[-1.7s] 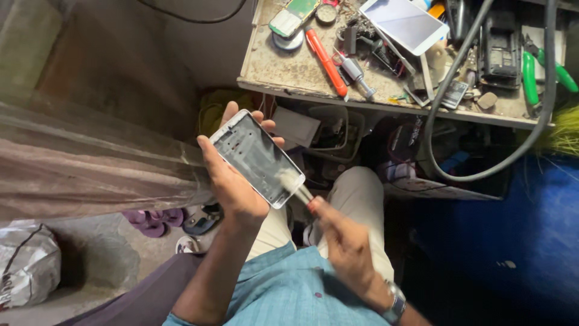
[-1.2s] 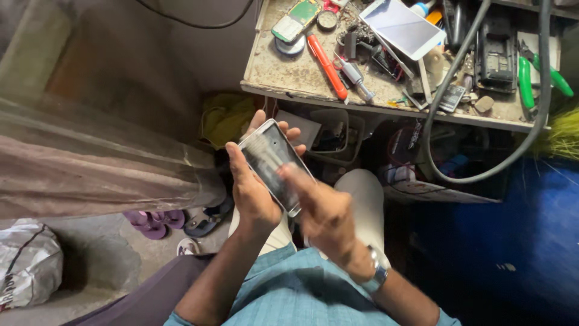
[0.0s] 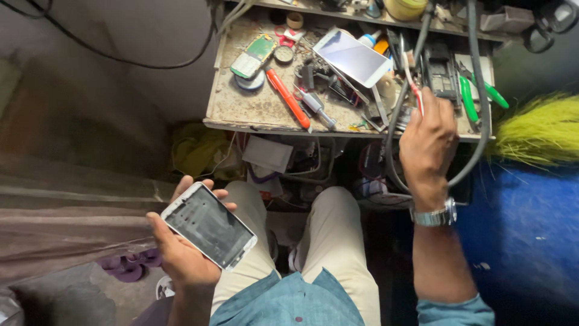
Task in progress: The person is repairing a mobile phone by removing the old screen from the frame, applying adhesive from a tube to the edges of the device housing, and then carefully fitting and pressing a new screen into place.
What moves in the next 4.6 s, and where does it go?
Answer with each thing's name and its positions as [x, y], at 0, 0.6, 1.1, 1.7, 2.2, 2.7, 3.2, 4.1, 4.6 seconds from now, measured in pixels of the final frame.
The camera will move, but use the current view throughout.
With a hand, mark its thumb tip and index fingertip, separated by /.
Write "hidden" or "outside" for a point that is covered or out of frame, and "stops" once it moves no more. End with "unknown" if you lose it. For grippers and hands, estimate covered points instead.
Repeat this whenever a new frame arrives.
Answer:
white phone housing without screen: [208, 226] [208, 233] [219, 237] [232, 230] [233, 215] [234, 213] [228, 238] stops
red and white toothbrush: [415, 89] [413, 64] [413, 100] stops
small black glue bottle: [342, 89] [342, 89] [342, 89] [338, 83] [365, 91] [334, 99] [337, 109] stops
white phone screen panel: [353, 57] [353, 57] [353, 57] [353, 57] [353, 57] [353, 57] [351, 57] [289, 58] [284, 72]
left hand: [145, 214]/[188, 178] [155, 215]/[196, 186] [168, 216]/[209, 191] [181, 194]/[222, 181] [227, 188]/[233, 167] [244, 195]/[245, 177] [237, 213]/[239, 197] stops
right hand: [415, 113]/[426, 92] [416, 82]/[419, 69] [334, 96]/[346, 87] [344, 90]/[357, 90] [373, 91]/[369, 93] [333, 112]/[343, 94] [373, 61]/[387, 39] [297, 94]/[318, 57] [299, 101]/[320, 57]

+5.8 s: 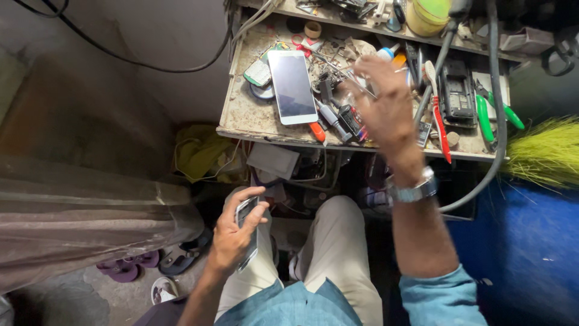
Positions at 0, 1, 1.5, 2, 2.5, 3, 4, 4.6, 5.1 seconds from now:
white phone housing without screen: [247, 228] [238, 246] [278, 213] [266, 220] [262, 218] [213, 132] [267, 227] [272, 238] [274, 237]
blue and white adhesive tube: [385, 56] [418, 36] [345, 195] [329, 218] [316, 227] [351, 223] [319, 237] [290, 247] [295, 246]
small white tube cap: [395, 48] [331, 152] [303, 197] [290, 211] [282, 212] [274, 182] [258, 123] stops
left hand: [262, 208]/[262, 190] [246, 218]/[254, 208] [297, 209]/[296, 193] [289, 214]/[289, 209] [280, 212]/[282, 207] [234, 138]/[228, 130] [209, 191]/[262, 166] [217, 207]/[272, 174] [219, 207]/[272, 174]
right hand: [349, 89]/[353, 70] [415, 57]/[429, 35] [340, 195]/[334, 183] [336, 212]/[326, 207] [322, 231]/[317, 222] [356, 226]/[350, 217] [316, 239]/[313, 231] [287, 244]/[288, 231] [289, 242]/[291, 229]

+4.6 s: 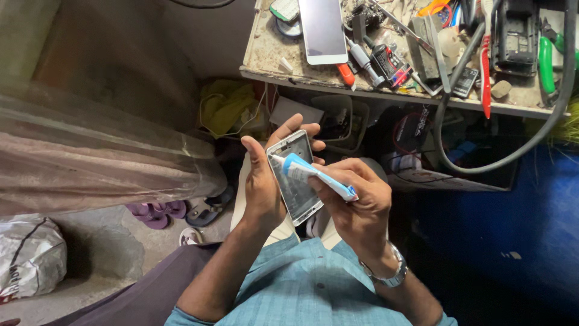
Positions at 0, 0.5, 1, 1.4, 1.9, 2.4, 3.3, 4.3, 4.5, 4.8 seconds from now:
white phone housing without screen: [295, 179] [297, 178] [304, 175] [307, 175] [308, 175] [306, 175] [304, 175] [302, 172] stops
blue and white adhesive tube: [315, 176] [319, 176] [325, 172] [329, 172] [332, 171] [335, 170] [354, 159] [349, 162] [348, 165] [347, 169]
left hand: [241, 141]/[299, 117] [244, 140]/[299, 116] [254, 138]/[306, 116] [258, 137]/[309, 115] [257, 137]/[310, 116] [256, 137]/[310, 115] [254, 141]/[307, 117] [252, 140]/[297, 114] stops
right hand: [311, 181]/[313, 168] [313, 181]/[316, 166] [320, 178]/[325, 164] [324, 178]/[329, 165] [327, 174]/[331, 160] [328, 174]/[333, 161] [348, 163]/[352, 155] [345, 167]/[351, 156] [344, 168]/[349, 159] [343, 173]/[347, 163]

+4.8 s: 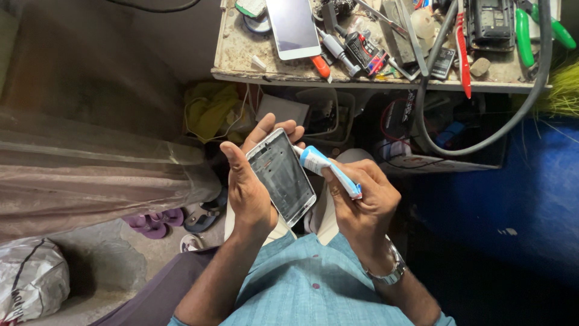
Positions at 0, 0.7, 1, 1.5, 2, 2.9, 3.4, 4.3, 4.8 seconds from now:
blue and white adhesive tube: [328, 169] [332, 182] [335, 189] [341, 200] [349, 213] [348, 227] [342, 231] [331, 241] [328, 206]
left hand: [222, 149]/[271, 117] [218, 143]/[268, 116] [219, 143]/[268, 118] [220, 141]/[267, 117] [216, 139]/[263, 113] [217, 143]/[264, 112] [217, 147]/[263, 113] [221, 145]/[265, 110] [229, 146]/[277, 109]
right hand: [324, 174]/[328, 163] [328, 185]/[332, 173] [331, 192]/[334, 180] [338, 203]/[340, 193] [345, 216]/[348, 205] [344, 229]/[345, 221] [337, 235]/[338, 228] [326, 245]/[327, 238] [324, 214]/[323, 209]

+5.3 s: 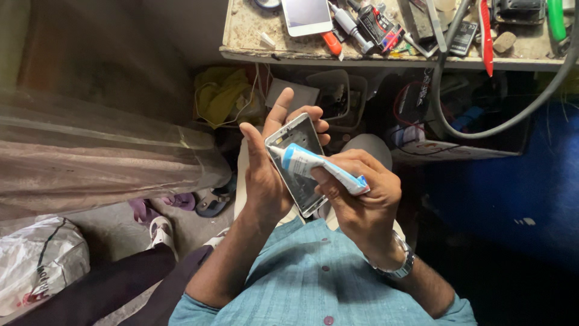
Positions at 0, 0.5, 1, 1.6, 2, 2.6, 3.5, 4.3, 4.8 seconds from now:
white phone housing without screen: [299, 165] [302, 167] [298, 166] [292, 157] [289, 153] [284, 150] [277, 150] [279, 153] [287, 152]
blue and white adhesive tube: [322, 168] [324, 173] [325, 179] [328, 192] [332, 201] [339, 215] [365, 215] [372, 210] [382, 201]
left hand: [239, 128]/[290, 91] [241, 127]/[290, 91] [240, 127]/[287, 91] [227, 121]/[276, 85] [222, 117]/[270, 81] [215, 115]/[263, 79] [209, 111]/[257, 82] [209, 111]/[257, 84] [216, 111]/[264, 79]
right hand: [317, 174]/[317, 167] [318, 179]/[319, 170] [322, 186]/[320, 175] [326, 199]/[321, 189] [332, 208]/[327, 197] [337, 221]/[333, 213] [361, 222]/[358, 219] [375, 217]/[364, 204] [377, 208]/[372, 194]

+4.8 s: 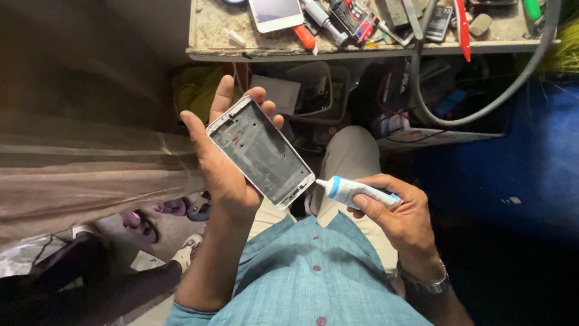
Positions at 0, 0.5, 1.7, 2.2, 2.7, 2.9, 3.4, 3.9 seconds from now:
white phone housing without screen: [261, 152] [263, 152] [277, 175] [246, 162] [221, 162] [224, 163] [248, 166] [254, 167]
blue and white adhesive tube: [362, 194] [386, 186] [292, 139] [262, 139] [238, 137] [244, 138] [273, 147] [281, 149]
small white tube cap: [236, 38] [236, 38] [236, 38] [236, 38] [250, 42] [256, 45] [328, 121] [321, 127]
left hand: [180, 117]/[229, 79] [186, 114]/[236, 78] [296, 184]/[296, 152] [270, 170]/[262, 142] [248, 162]/[227, 138] [253, 162]/[230, 138] [278, 167]/[252, 138] [283, 170]/[260, 138]
right hand: [357, 201]/[352, 187] [387, 191]/[379, 179] [288, 159]/[275, 117] [265, 99]/[257, 54] [233, 37]/[230, 31] [261, 55]/[256, 44] [329, 123]/[322, 118] [331, 124]/[323, 125]

